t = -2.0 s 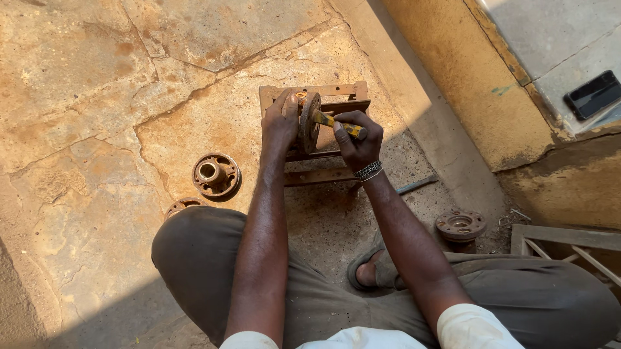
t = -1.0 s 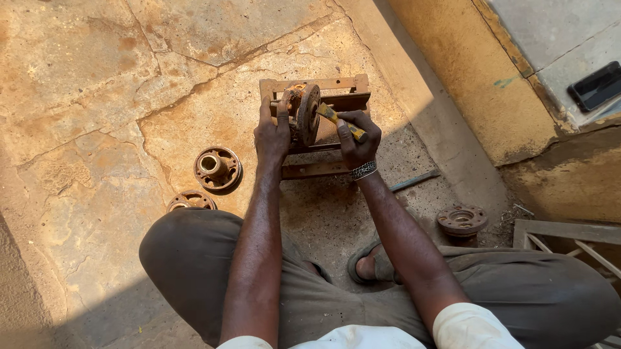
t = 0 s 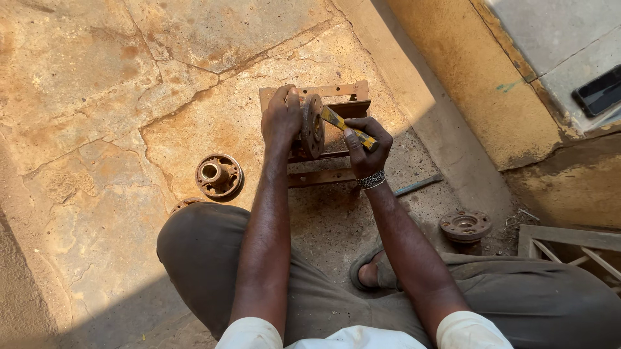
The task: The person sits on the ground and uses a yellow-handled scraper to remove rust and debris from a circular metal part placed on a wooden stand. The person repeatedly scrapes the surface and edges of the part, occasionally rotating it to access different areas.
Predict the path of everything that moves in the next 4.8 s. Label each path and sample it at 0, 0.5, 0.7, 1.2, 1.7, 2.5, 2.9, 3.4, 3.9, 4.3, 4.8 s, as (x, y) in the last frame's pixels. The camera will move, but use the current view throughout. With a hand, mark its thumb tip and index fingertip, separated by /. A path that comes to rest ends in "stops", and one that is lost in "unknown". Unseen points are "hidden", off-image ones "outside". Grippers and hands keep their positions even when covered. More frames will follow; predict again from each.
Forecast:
yellow-handled scraper: (346, 127) (332, 146) (335, 141) (340, 134) (338, 141) (337, 144) (339, 136) (336, 136) (328, 143) (323, 142) (338, 130)
right hand: (349, 130)/(348, 124) (332, 147)/(333, 141) (333, 149)/(335, 142) (334, 140)/(338, 135) (335, 144)/(338, 141) (334, 143)/(337, 143) (333, 144)/(337, 143) (331, 142)/(335, 139) (324, 145)/(328, 141) (323, 146)/(327, 145) (330, 141)/(336, 137)

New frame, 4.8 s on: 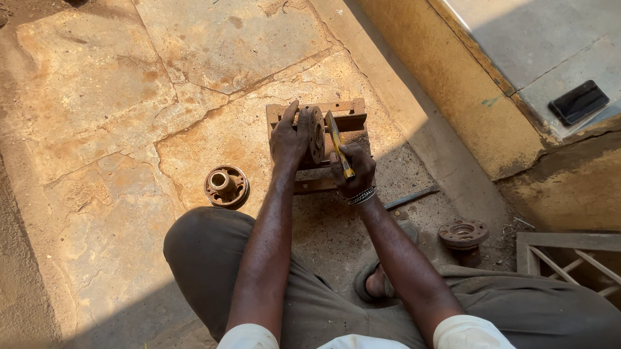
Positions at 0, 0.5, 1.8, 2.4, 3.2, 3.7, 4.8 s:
rusty round metal flange: (315, 134) (315, 140) (313, 140) (311, 139) (309, 143) stops
yellow-handled scraper: (340, 146) (340, 157) (346, 147) (337, 147) (333, 154) (329, 156) (333, 158)
left hand: (304, 114)/(295, 107) (305, 115)/(296, 108) (291, 118)/(293, 119) (282, 124)/(278, 126) stops
right hand: (332, 157)/(337, 153) (336, 156)/(340, 153) (344, 144)/(346, 144) (333, 150)/(336, 147) (331, 154)/(334, 151) stops

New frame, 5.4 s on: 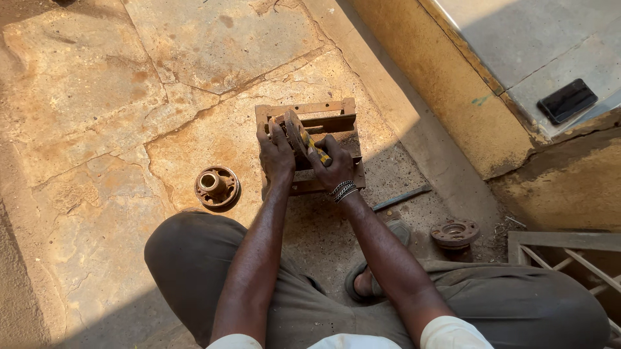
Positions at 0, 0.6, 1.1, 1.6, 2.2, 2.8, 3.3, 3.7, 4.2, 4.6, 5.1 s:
yellow-handled scraper: (314, 147) (336, 142) (321, 157) (326, 154) (325, 147) (331, 150) (325, 162) (326, 156) (321, 155) (325, 154) (319, 150)
left hand: (277, 128)/(267, 126) (269, 119)/(271, 112) (278, 117)/(280, 109) (281, 119)/(280, 111) (281, 116)/(280, 106) (287, 118)/(285, 108) (285, 115)/(285, 105) (283, 115)/(284, 106) (281, 118)/(282, 110) stops
right hand: (312, 151)/(320, 148) (334, 141)/(334, 135) (321, 158)/(322, 152) (321, 159)/(322, 155) (318, 156)/(325, 152) (325, 154)/(330, 152) (321, 158)/(328, 158) (321, 157)/(327, 154) (320, 158)/(325, 158) (323, 154)/(329, 152) (319, 152)/(326, 152)

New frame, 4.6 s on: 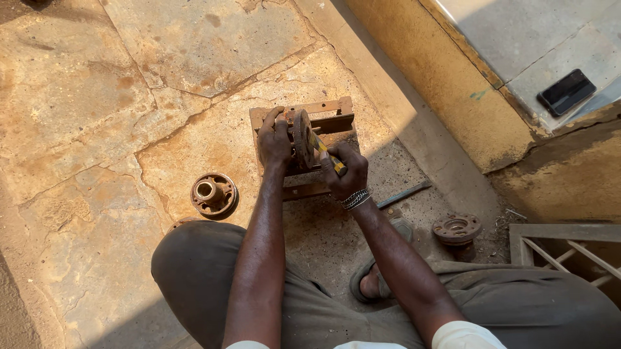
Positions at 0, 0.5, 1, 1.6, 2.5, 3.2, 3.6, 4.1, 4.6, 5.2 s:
yellow-handled scraper: (327, 154) (321, 150) (325, 149) (327, 152) (317, 147) (328, 145) (315, 149) (321, 145) (323, 147) (316, 149)
left hand: (280, 119)/(279, 109) (278, 118)/(278, 108) (277, 118)/(278, 109) (280, 120)/(280, 121) (264, 115)/(269, 116) (265, 117)/(268, 119) (264, 120)/(269, 119) (262, 121)/(269, 120) (260, 122)/(266, 120) (267, 124)/(248, 131)
right hand: (325, 154)/(331, 152) (322, 152)/(328, 152) (322, 154)/(326, 151) (323, 152)/(330, 151) (318, 149)/(323, 147) (324, 146)/(328, 144) (317, 151)/(321, 147) (315, 153)/(317, 149) (318, 151)/(322, 148) (314, 149)/(318, 145)

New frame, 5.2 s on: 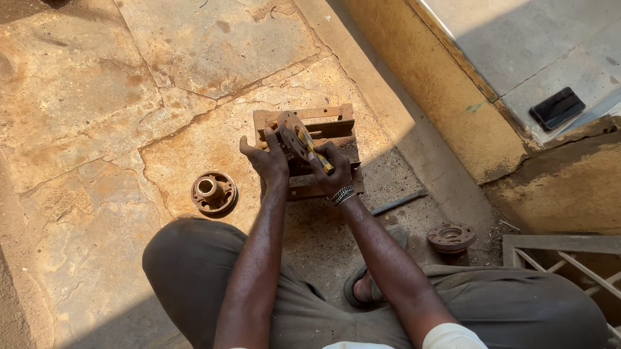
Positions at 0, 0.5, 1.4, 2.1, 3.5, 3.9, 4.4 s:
yellow-handled scraper: (314, 152) (332, 148) (325, 146) (318, 139) (320, 141) (326, 140) (322, 147)
left hand: (268, 128)/(249, 134) (279, 122)/(280, 123) (264, 130)/(271, 134) (267, 135)/(276, 135) (269, 137)/(275, 136) stops
right hand: (313, 152)/(316, 149) (334, 143)/(334, 147) (321, 140)/(323, 140) (318, 140)/(322, 139) (322, 143)/(322, 140) stops

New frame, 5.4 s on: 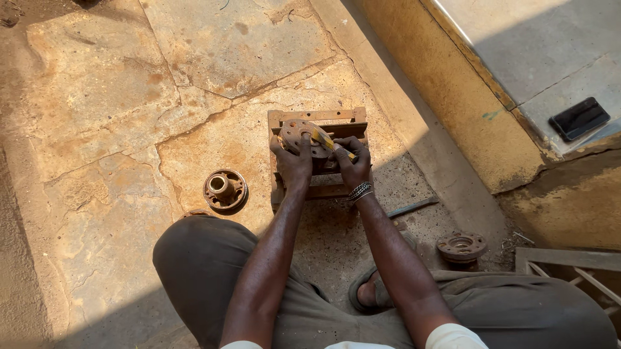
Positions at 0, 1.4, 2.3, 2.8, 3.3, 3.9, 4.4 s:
yellow-handled scraper: (333, 145) (332, 158) (326, 154) (327, 154) (329, 162) (326, 153) (338, 153)
left hand: (301, 136)/(274, 141) (284, 117)/(291, 127) (281, 114)/(290, 117) (279, 115)/(290, 122) (281, 117)/(289, 128) (280, 117)/(291, 126) (282, 117)/(291, 122)
right hand: (336, 146)/(335, 144) (328, 161)/(328, 159) (325, 161)/(328, 157) (326, 166)/(330, 161) (327, 163)/(330, 161) (325, 161)/(328, 160) (333, 154)/(338, 154)

